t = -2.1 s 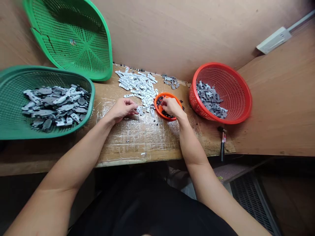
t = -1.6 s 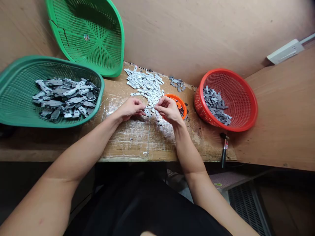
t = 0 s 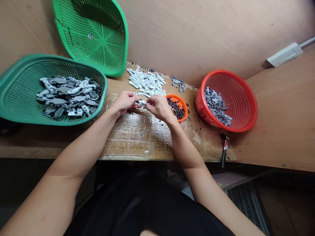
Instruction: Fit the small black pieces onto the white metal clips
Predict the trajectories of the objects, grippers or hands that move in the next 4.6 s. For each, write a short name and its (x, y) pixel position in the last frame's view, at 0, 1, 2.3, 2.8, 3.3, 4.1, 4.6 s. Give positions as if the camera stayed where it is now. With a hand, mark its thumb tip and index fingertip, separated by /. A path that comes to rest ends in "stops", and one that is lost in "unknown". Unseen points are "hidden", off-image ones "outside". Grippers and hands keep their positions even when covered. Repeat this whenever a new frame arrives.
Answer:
grey-white metal clip: (142, 104) (142, 104) (151, 112) (154, 112) (153, 112) (157, 118) (159, 118)
left hand: (142, 100)/(139, 100) (145, 103)/(138, 101) (152, 113)/(148, 116) (153, 112)/(151, 116) (152, 115)/(151, 118) (159, 120)/(154, 124) (160, 120)/(156, 123)
right hand: (146, 104)/(148, 107) (143, 104)/(143, 106) (150, 115)/(150, 112) (153, 111)/(156, 116) (152, 111)/(155, 116) (156, 120)/(164, 126) (157, 117)/(163, 125)

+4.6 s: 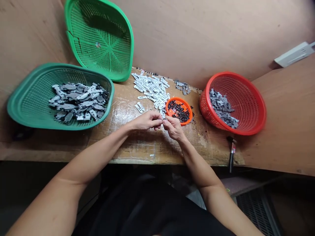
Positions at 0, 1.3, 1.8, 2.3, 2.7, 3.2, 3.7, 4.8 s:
handful of grey metal clips: hidden hidden hidden (226, 97) (154, 121) stops
right hand: (161, 120)/(168, 127) (209, 110)/(218, 100) unknown

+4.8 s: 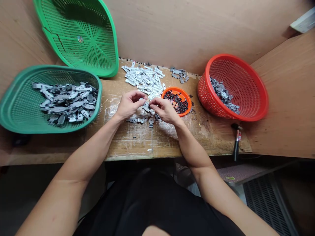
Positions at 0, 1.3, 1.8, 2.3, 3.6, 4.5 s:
left hand: (147, 102)/(146, 98) (144, 100)/(141, 102) (141, 98)/(138, 99) (144, 104)/(142, 105) (147, 108)/(143, 108) (147, 109)/(144, 109)
right hand: (149, 106)/(149, 108) (152, 107)/(150, 107) (168, 103)/(167, 105) (160, 103)/(161, 103) (147, 107)/(149, 109) (147, 109)/(150, 109)

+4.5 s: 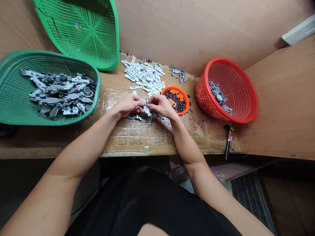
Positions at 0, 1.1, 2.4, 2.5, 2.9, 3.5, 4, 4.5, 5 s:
grey-white metal clip: (146, 109) (135, 96) (135, 97) (135, 98) (141, 101) (142, 101) (144, 104) (147, 105) (147, 99)
left hand: (146, 106)/(144, 106) (133, 91)/(129, 91) (137, 95)/(133, 94) (137, 95)/(133, 94) (140, 97)/(133, 94) (145, 100)/(142, 98) (148, 105)/(141, 108) (149, 106)/(145, 109) (150, 102)/(146, 103)
right hand: (146, 106)/(149, 106) (154, 95)/(152, 98) (136, 96)/(139, 102) (136, 97)/(138, 102) (139, 94)/(141, 98) (138, 100)/(145, 107) (145, 104)/(143, 104) (146, 106)/(144, 102) (145, 100)/(150, 94)

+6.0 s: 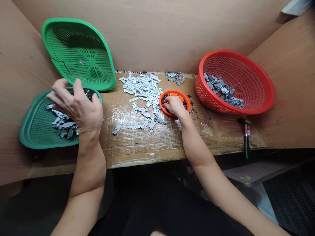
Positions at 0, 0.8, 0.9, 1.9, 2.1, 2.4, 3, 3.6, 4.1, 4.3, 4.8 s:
left hand: (98, 96)/(96, 86) (145, 108)/(143, 106) (145, 108)/(142, 106) (143, 109)/(140, 110) (141, 109)/(139, 110) (138, 108)/(137, 108) (144, 111)/(142, 112) stops
right hand: (166, 104)/(165, 106) (154, 108)/(155, 108) (150, 111)/(150, 111) (145, 116)/(147, 117) (153, 109)/(153, 111) (165, 104)/(163, 106) (147, 109)/(146, 108) (143, 113)/(142, 111) (147, 111)/(145, 110) (144, 116)/(143, 115) (142, 115)/(146, 114)

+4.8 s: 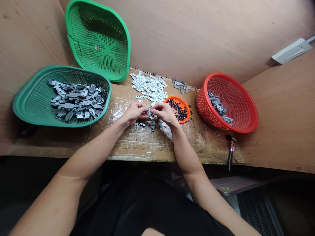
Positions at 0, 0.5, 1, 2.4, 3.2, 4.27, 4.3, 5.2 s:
grey-white metal clip: (150, 113) (150, 116) (150, 116) (141, 106) (142, 106) (142, 106) stops
left hand: (151, 110)/(148, 110) (150, 113)/(149, 112) (150, 111)/(148, 112) (140, 102)/(139, 103) (141, 102)/(138, 102) (140, 102)/(140, 103) stops
right hand: (148, 112)/(151, 112) (147, 112)/(152, 113) (147, 113)/(152, 114) (160, 102)/(158, 103) (153, 112)/(150, 111) (149, 107)/(151, 107) (149, 107)/(151, 107) (145, 108)/(151, 109)

